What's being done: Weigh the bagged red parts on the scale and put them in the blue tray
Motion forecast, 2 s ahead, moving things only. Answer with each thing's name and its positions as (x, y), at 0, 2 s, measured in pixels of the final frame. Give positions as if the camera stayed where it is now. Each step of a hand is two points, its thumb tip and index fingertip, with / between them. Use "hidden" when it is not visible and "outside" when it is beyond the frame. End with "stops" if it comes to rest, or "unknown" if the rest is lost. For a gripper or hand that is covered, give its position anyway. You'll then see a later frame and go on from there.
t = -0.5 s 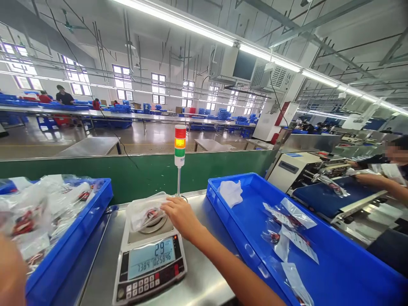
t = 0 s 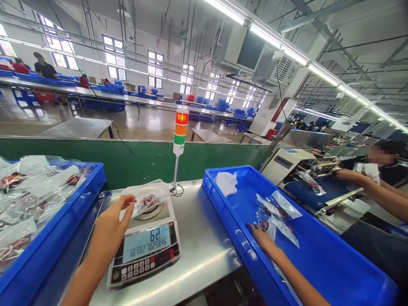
left hand: (134, 205)/(133, 202) (145, 210)/(147, 209)

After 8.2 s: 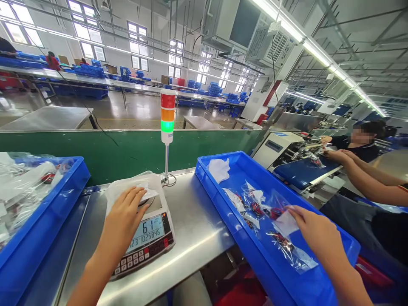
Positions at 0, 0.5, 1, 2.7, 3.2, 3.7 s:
clear bag of red parts: (280, 216) (133, 194) (134, 201) hidden hidden hidden
clear bag of red parts: (249, 222) (249, 222) (248, 217) (135, 200) stops
right hand: (288, 208)/(283, 209) (148, 183)/(142, 184) (236, 201)/(236, 192) (213, 183)/(211, 179) (239, 215)/(235, 210) (249, 223)/(244, 217)

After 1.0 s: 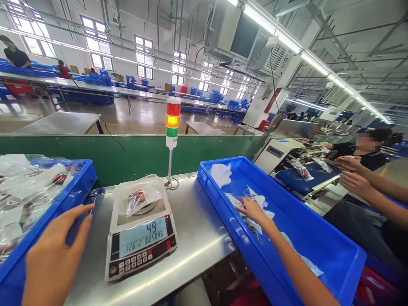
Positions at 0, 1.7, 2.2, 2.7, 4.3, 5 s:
clear bag of red parts: (251, 223) (142, 200) (142, 200) (142, 200) hidden hidden
clear bag of red parts: hidden hidden (239, 206) (245, 212) (138, 199) (142, 197)
clear bag of red parts: (300, 257) (300, 257) (300, 257) (300, 257) (300, 257) (258, 214)
right hand: (238, 206)/(238, 197) (215, 187)/(213, 183) (241, 220)/(237, 215) (252, 229)/(246, 222) unknown

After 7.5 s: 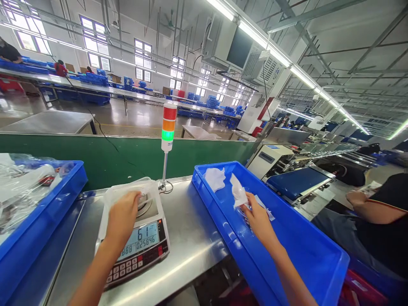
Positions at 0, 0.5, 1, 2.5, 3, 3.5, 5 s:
clear bag of red parts: (240, 195) (131, 200) (133, 198) (135, 197) hidden hidden hidden
clear bag of red parts: hidden (250, 221) (245, 207) (171, 166) (134, 204) (134, 204) hidden
clear bag of red parts: hidden hidden hidden (265, 211) (265, 211) (265, 211) (144, 190)
right hand: (241, 203)/(238, 194) (147, 196)/(139, 187) (236, 211)/(238, 205) (182, 161)/(176, 164) (176, 187)/(169, 186) (247, 210)/(249, 207) (138, 191)/(153, 169)

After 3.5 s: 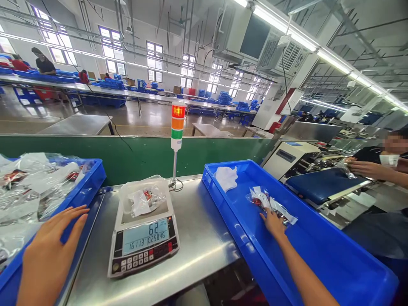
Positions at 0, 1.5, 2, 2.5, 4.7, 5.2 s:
clear bag of red parts: (280, 213) (154, 187) (154, 193) (154, 193) (138, 193) hidden
clear bag of red parts: hidden hidden hidden (251, 203) (263, 207) (141, 201)
right hand: (262, 212)/(264, 209) (148, 189)/(163, 167) (245, 188)/(253, 181) (252, 207)/(252, 205) (257, 204)/(255, 204) (182, 194)/(173, 185)

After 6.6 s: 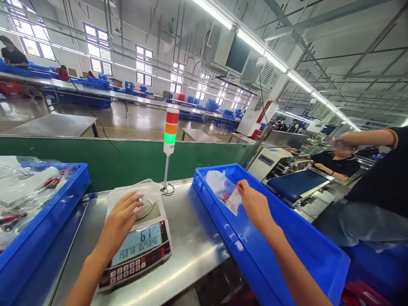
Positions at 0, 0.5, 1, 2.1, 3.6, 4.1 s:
clear bag of red parts: (229, 197) (133, 203) (137, 206) stops
clear bag of red parts: (249, 199) (249, 199) (249, 199) (232, 182) (201, 239) (188, 232)
right hand: (238, 188)/(237, 191) (146, 197)/(145, 198) (229, 199)/(232, 194) (228, 182)/(234, 174) (211, 225)/(206, 237) (205, 223)/(199, 232)

